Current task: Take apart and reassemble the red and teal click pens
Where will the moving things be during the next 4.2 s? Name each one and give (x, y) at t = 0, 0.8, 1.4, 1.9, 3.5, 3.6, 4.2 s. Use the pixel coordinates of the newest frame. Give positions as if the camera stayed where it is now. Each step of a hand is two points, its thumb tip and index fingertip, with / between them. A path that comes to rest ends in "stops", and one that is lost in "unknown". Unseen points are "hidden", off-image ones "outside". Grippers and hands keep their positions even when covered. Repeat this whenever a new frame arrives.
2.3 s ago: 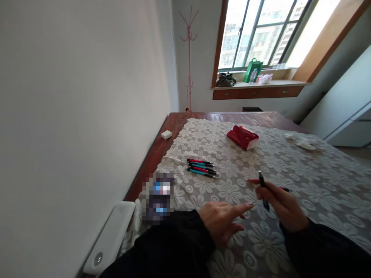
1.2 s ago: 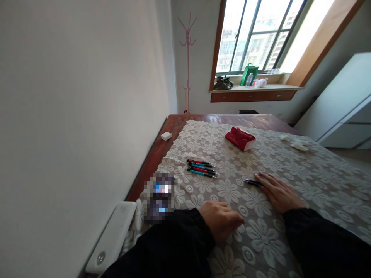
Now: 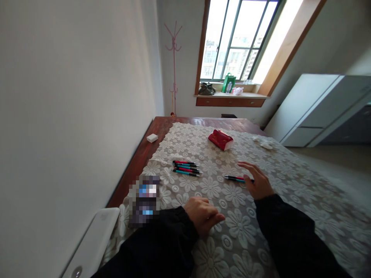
teal click pen (barrel): (187, 173) (187, 173) (186, 177) (220, 186) (229, 200) (229, 200) (229, 195)
left hand: (223, 220)/(211, 222) (220, 215)/(210, 219) (213, 199)/(207, 209) (209, 196)/(207, 189) (211, 197)/(208, 209) (210, 195)/(209, 210) (211, 196)/(212, 196)
right hand: (246, 175)/(238, 164) (197, 179)/(197, 177) (199, 177)/(193, 177) (210, 194)/(209, 189) unknown

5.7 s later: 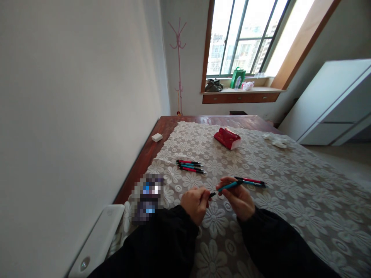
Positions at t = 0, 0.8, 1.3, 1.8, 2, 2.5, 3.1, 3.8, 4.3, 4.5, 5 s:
teal click pen (barrel): (230, 185) (244, 180) (236, 182) (236, 181) (236, 181) (239, 181) (233, 183) (238, 179) (234, 187) (233, 186) (228, 201)
black pen grip and tip: (211, 195) (203, 190) (206, 187) stops
thin white ink refill: hidden (219, 186) hidden hidden hidden hidden hidden (220, 196) (220, 196) (220, 196) (213, 197)
left hand: (208, 191)/(209, 202) (203, 193)/(206, 188) (201, 191)/(207, 193) (210, 199)/(209, 197) (210, 197)/(209, 197) (209, 197)/(208, 197) (208, 199)/(208, 198) (208, 200)/(209, 195) (208, 199)/(208, 198) (208, 200)/(208, 198) (212, 204)/(210, 197)
right hand: (223, 190)/(223, 181) (238, 179)/(240, 174) (230, 182)/(231, 177) (229, 182)/(231, 178) (230, 182)/(231, 178) (232, 180)/(234, 177) (223, 188)/(224, 185) (232, 182)/(230, 180) (231, 187)/(228, 183) (230, 188)/(228, 185) (230, 204)/(223, 201)

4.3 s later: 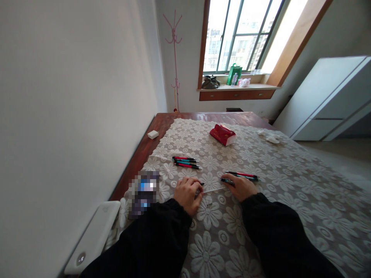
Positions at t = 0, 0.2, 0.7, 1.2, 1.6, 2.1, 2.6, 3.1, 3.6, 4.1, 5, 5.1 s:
teal click pen (barrel): (228, 181) (227, 180) (222, 194) (224, 195) (221, 190) (216, 192) (201, 180) (201, 181) (200, 181) (203, 184) (209, 191) (209, 191)
left hand: (202, 194)/(203, 192) (203, 194)/(203, 192) (207, 198)/(205, 191) (208, 204)/(208, 201) (206, 199)/(207, 197) (204, 194)/(209, 190) (199, 185)/(201, 181) (196, 185)/(201, 180) (197, 185)/(201, 184) (199, 187)/(204, 187) (208, 195)/(211, 193) (208, 195)/(212, 192)
right hand: (225, 182)/(222, 178) (224, 182)/(223, 180) (224, 198)/(217, 195) (225, 197)/(220, 194) (220, 193)/(216, 188) (215, 193)/(216, 192) (213, 192)/(211, 191) (214, 189)/(211, 188) (217, 184)/(216, 187) (223, 194)/(221, 195) (215, 190)/(214, 193) (215, 191)/(214, 193)

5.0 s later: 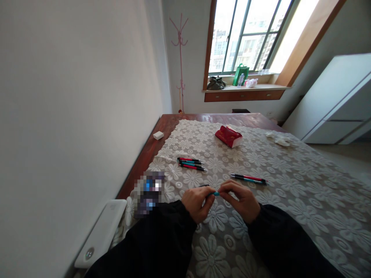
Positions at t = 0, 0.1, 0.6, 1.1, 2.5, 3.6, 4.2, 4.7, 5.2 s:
thin white ink refill: (220, 193) (220, 193) (222, 195) (222, 194) (234, 181) (235, 183) (228, 188) stops
right hand: (221, 193)/(220, 195) (221, 193)/(220, 195) (218, 197)/(222, 198) (221, 195)/(221, 196) (235, 183)/(234, 178) (237, 184)/(237, 182) (227, 190)/(225, 190) (225, 191)/(226, 192) (225, 192)/(227, 195)

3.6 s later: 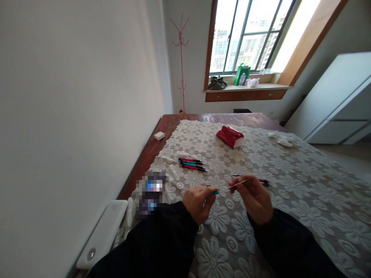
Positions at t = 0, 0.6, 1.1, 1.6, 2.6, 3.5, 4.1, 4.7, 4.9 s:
thin white ink refill: (238, 184) (230, 189) (229, 191) (230, 192) (229, 193) (232, 196) (231, 197) (229, 196) (222, 193)
right hand: (239, 185)/(240, 183) (229, 191)/(228, 191) (227, 192)/(228, 193) (228, 193)/(230, 196) (223, 194)/(226, 199) (224, 196)/(230, 201) (224, 196)/(231, 203) (220, 198)/(223, 197) (221, 196)/(220, 192)

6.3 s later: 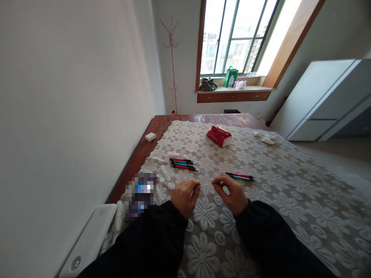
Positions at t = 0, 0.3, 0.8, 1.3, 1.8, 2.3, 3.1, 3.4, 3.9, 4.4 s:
black pen grip and tip: hidden hidden hidden hidden hidden hidden hidden (207, 192) (216, 184) (223, 177)
left hand: (199, 187)/(200, 187) (202, 190)/(202, 189) (203, 193)/(205, 190) (203, 193)/(205, 191) (203, 193)/(205, 191) (201, 191)/(203, 191) (200, 190)/(202, 189) stops
right hand: (215, 184)/(214, 185) (211, 189)/(209, 190) (211, 189)/(210, 190) (210, 191)/(211, 189) (210, 190)/(206, 184) (205, 194)/(199, 191) (205, 194)/(200, 191) (208, 192)/(208, 194) (216, 179)/(215, 179) (226, 177)/(227, 174)

